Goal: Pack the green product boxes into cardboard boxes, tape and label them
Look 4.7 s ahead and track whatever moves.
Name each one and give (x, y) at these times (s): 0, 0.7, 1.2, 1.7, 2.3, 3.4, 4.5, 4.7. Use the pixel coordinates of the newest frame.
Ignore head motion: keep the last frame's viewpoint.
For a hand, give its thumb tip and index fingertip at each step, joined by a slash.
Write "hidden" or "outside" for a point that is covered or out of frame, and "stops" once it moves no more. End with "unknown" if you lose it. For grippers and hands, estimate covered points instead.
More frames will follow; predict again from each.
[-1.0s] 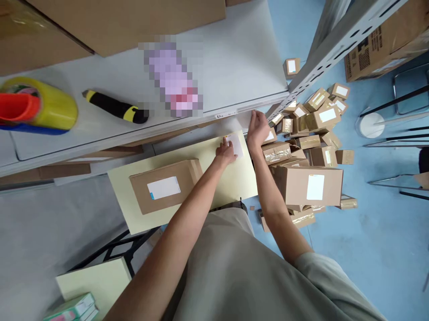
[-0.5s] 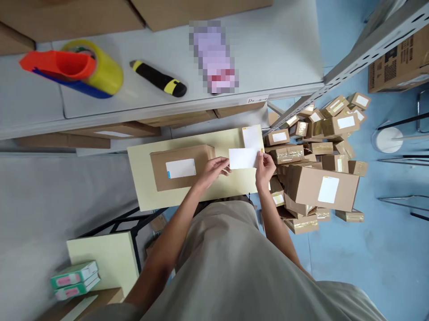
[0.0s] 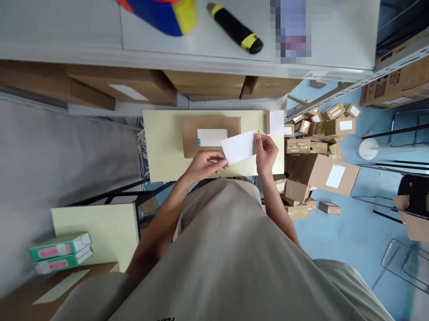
white shipping label: (240, 147) (145, 164) (165, 154) (188, 149) (200, 154) (211, 142) (213, 139) (213, 139)
left hand: (231, 163)/(227, 165) (148, 177)/(154, 175) (136, 168)/(139, 167) (131, 145)/(136, 143) (191, 159)/(193, 157) (195, 143)/(195, 146) (198, 138)/(200, 140) (198, 139)/(200, 140)
right hand: (257, 133)/(253, 141) (156, 180)/(144, 170) (170, 162)/(169, 165) (191, 158)/(196, 158) (218, 147)/(219, 146) (222, 135)/(228, 142) stops

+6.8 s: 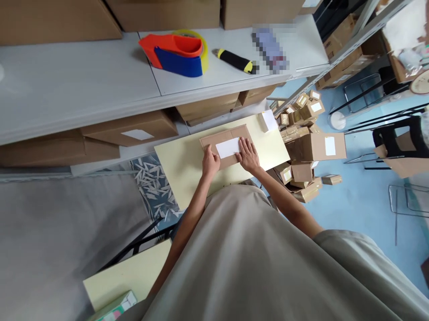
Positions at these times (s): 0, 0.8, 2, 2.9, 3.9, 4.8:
sealed cardboard box: (227, 147) (229, 146) (321, 103) hidden hidden hidden
left hand: (217, 154)/(212, 143) (217, 161)/(207, 160) unknown
right hand: (235, 152)/(238, 140) (250, 153)/(252, 147) (344, 83)/(339, 83) (276, 172)/(263, 165) outside outside

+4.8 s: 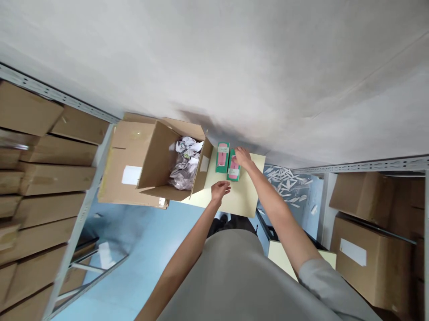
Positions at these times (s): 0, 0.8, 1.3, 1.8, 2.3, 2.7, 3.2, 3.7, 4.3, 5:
green product box: (235, 165) (251, 225) outside outside outside outside outside outside outside outside
left hand: (233, 182)/(228, 183) (239, 227)/(235, 223) (279, 309)/(275, 295) outside outside outside outside outside outside outside
right hand: (234, 158)/(233, 151) (258, 216)/(267, 210) outside outside outside outside outside outside outside outside

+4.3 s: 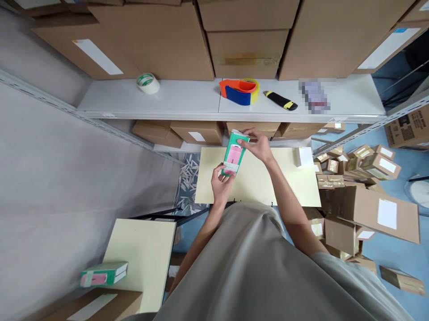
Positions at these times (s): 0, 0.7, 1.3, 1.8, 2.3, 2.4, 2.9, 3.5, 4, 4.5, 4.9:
green product box: (235, 153) (237, 155) (236, 163) (226, 179) (235, 167) (241, 160) (234, 171) (219, 175) (208, 161) stops
left hand: (236, 173)/(225, 167) (222, 166)/(228, 170) (228, 169)/(231, 173) (225, 203)/(225, 204) unknown
right hand: (237, 139)/(242, 136) (244, 138)/(241, 131) (235, 146)/(234, 143) (225, 213)/(218, 222) (235, 169)/(229, 161) (245, 149)/(244, 141) (239, 169)/(237, 176) (229, 167)/(229, 165) (212, 160)/(210, 155) (192, 203)/(191, 204) (167, 241)/(168, 240)

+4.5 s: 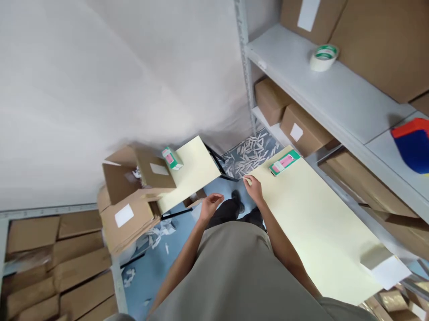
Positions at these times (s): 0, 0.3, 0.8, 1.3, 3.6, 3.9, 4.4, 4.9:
foldable cardboard carton: (126, 217) (126, 217) (126, 217) (123, 210) (316, 229) (327, 241) (328, 227) (321, 218)
left hand: (224, 197)/(222, 197) (201, 192)/(200, 193) (135, 222)/(137, 225) (121, 234)/(124, 239) (305, 194)/(307, 193) (338, 203)/(336, 187) (302, 198)/(311, 193) (301, 240)/(315, 216)
right hand: (245, 179)/(243, 178) (213, 186)/(213, 185) (146, 215)/(150, 215) (141, 222)/(140, 223) (346, 271)/(344, 258) (359, 307)/(352, 291) (395, 292)/(382, 289) (343, 256)/(351, 244)

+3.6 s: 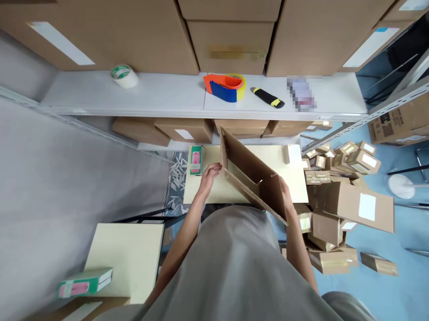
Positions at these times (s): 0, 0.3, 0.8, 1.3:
foldable cardboard carton: (251, 177) (257, 176) (248, 169) (241, 168)
left hand: (216, 167)/(220, 164) (227, 153)/(221, 145) (207, 173)/(211, 164) (235, 197)/(229, 174)
right hand: (272, 181)/(270, 174) (283, 192)/(282, 186) (286, 164)/(285, 169) (256, 177)/(258, 165)

